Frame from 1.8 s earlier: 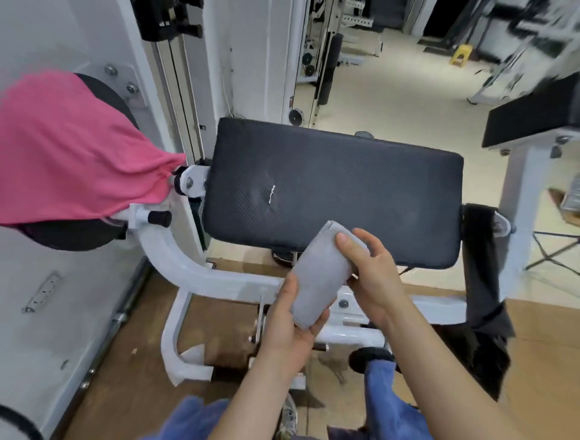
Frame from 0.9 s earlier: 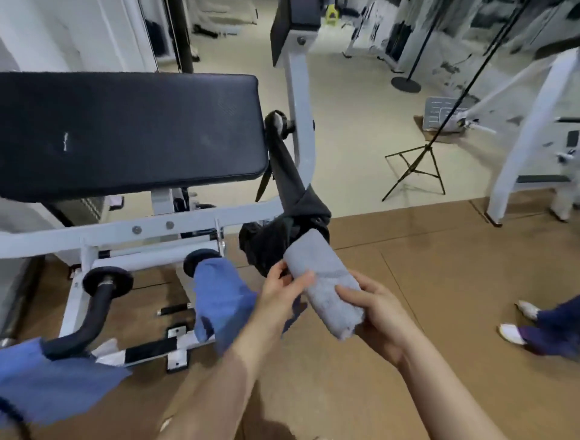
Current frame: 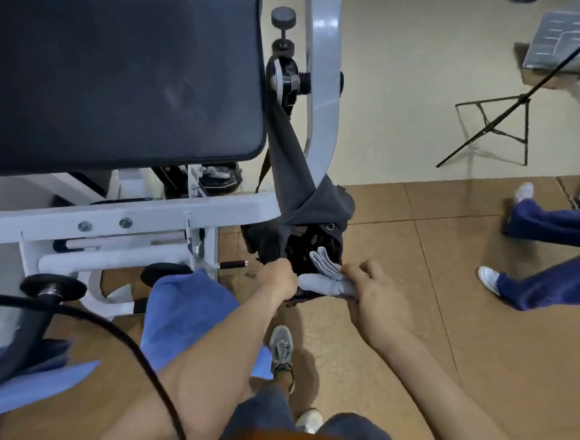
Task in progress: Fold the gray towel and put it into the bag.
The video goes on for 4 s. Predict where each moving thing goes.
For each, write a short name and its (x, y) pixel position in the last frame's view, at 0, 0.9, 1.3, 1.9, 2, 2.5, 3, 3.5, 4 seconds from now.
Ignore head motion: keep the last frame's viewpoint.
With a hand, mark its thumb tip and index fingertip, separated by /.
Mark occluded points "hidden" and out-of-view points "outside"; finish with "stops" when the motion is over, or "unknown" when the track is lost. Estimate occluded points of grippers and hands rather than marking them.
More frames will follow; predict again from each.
gray towel: (328, 277) (335, 271) (338, 268) hidden hidden hidden hidden hidden hidden
black bag: (299, 238) (337, 279) (333, 268) (332, 260) (332, 257) (308, 244) (288, 235) (319, 218) (352, 166)
left hand: (288, 273)/(288, 269) (303, 254)/(305, 225) (287, 240)/(285, 222) (293, 246)/(265, 238) (280, 259)/(262, 247) (244, 234)/(239, 212) (239, 238)/(234, 226) (287, 175)/(270, 167) (269, 112)/(278, 109)
right hand: (352, 297)/(342, 269) (334, 273)/(329, 270) (377, 248)/(392, 222) (334, 284)/(348, 298) (334, 284)/(356, 297) (341, 248)/(352, 259) (282, 178)/(273, 180) (285, 150)/(261, 145) (343, 33)/(344, 30)

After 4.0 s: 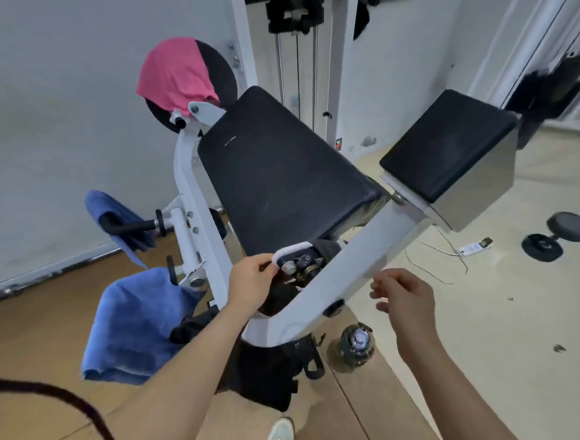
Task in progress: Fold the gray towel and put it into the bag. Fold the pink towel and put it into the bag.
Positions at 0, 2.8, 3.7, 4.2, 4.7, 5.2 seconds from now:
black bag: (263, 367) hidden hidden hidden hidden (370, 207)
pink towel: hidden outside outside outside outside (382, 34)
left hand: (273, 263)/(281, 268) outside outside outside outside (355, 4)/(355, 37)
right hand: (379, 282)/(371, 280) outside outside outside outside (347, 32)/(352, 17)

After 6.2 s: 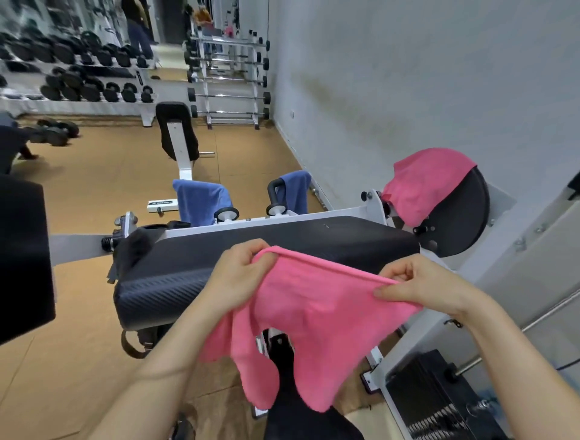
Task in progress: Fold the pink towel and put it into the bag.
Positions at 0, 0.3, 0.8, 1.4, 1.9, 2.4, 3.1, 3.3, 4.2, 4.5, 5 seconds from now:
pink towel: (308, 313) (334, 307) (275, 288) outside outside outside outside (34, 140) (169, 88) (185, 98) (215, 141)
left hand: (276, 251)/(270, 267) (269, 285)/(257, 298) (210, 249)/(224, 259) outside/(120, 436) outside outside (23, 128)/(23, 139) (78, 127)/(76, 130) (202, 119)/(201, 123) (237, 121)/(228, 120) (269, 162)/(271, 169)
right hand: (371, 294)/(375, 297) (392, 264)/(387, 265) (328, 244)/(315, 250) (189, 393)/(203, 348) outside outside outside (51, 110)/(66, 115) (212, 112)/(210, 108) (206, 135)/(206, 140) (224, 194)/(220, 194)

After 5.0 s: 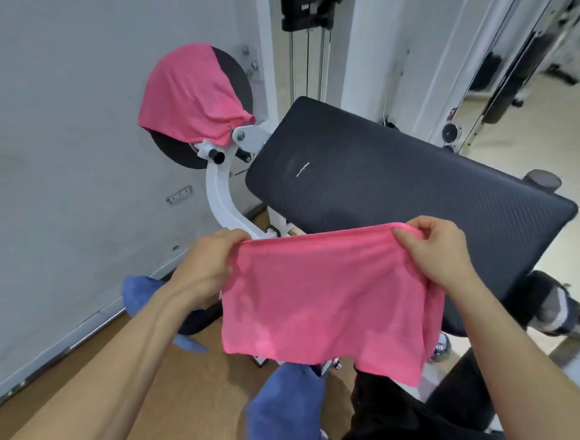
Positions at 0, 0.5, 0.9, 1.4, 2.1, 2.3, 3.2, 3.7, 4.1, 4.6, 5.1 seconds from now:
pink towel: (331, 299) (322, 218) (327, 200) (334, 187) (341, 191) (333, 181) (342, 175) (362, 182) (367, 188) stops
left hand: (225, 262)/(251, 245) (252, 142)/(264, 137) (281, 125)/(288, 121) (295, 99)/(300, 99) (333, 150)/(344, 150) (346, 186)/(360, 177) (409, 242)/(416, 235) (429, 247)/(443, 237) (480, 261)/(488, 244) (456, 325)/(467, 309) (461, 313)/(474, 309)
right hand: (396, 229)/(399, 236) (407, 177)/(403, 182) (427, 166)/(422, 167) (425, 156)/(429, 172) (435, 155)/(440, 169) (440, 172)/(462, 166) (446, 209)/(441, 207) (492, 193)/(527, 178) (527, 183)/(543, 155) (539, 190)/(549, 181) (543, 201)/(534, 205)

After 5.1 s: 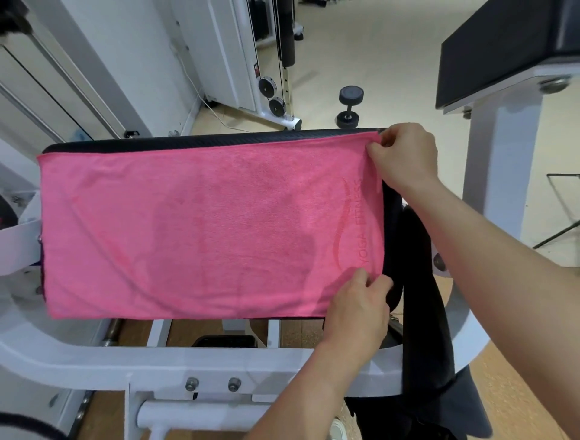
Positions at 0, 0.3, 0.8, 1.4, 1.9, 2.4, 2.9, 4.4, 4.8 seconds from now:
pink towel: (216, 230) (213, 232) (170, 242) (121, 241) (128, 243) (117, 242) (126, 249) (156, 343) (203, 306)
left hand: (381, 297)/(387, 283) (368, 305)/(371, 286) (261, 299)/(255, 268) (78, 289)/(87, 291) (27, 284)/(43, 293) (42, 281)/(33, 253) (42, 174)/(43, 168) outside (107, 226)/(105, 217)
right hand: (376, 144)/(372, 151) (373, 145)/(371, 156) (261, 137)/(244, 131) (81, 136)/(73, 139) (39, 157)/(47, 158) (39, 172)/(34, 151) (161, 169)/(153, 156) (306, 305)/(304, 292) (291, 264)/(302, 255)

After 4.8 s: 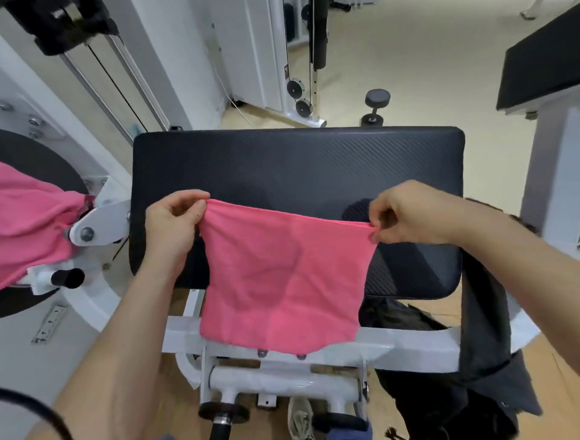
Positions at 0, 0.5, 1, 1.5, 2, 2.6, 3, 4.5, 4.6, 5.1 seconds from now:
pink towel: (285, 277) (276, 236) (278, 205) (276, 204) (278, 205) (277, 207) (280, 206) (273, 196) (274, 195) (276, 191)
left hand: (204, 204)/(209, 195) (199, 177)/(196, 166) (204, 127)/(200, 123) (198, 241)/(194, 237) (201, 255)/(198, 262) (201, 265)/(195, 255) (233, 293)/(238, 272) (202, 177)/(203, 181) (202, 166)/(205, 175) (198, 157)/(203, 164)
right hand: (370, 242)/(383, 234) (344, 177)/(344, 163) (349, 128)/(346, 121) (345, 170)/(363, 132) (338, 263)/(343, 272) (338, 274)/(345, 268) (333, 292)/(312, 274) (339, 173)/(336, 173) (338, 157)/(336, 157) (339, 143)/(342, 145)

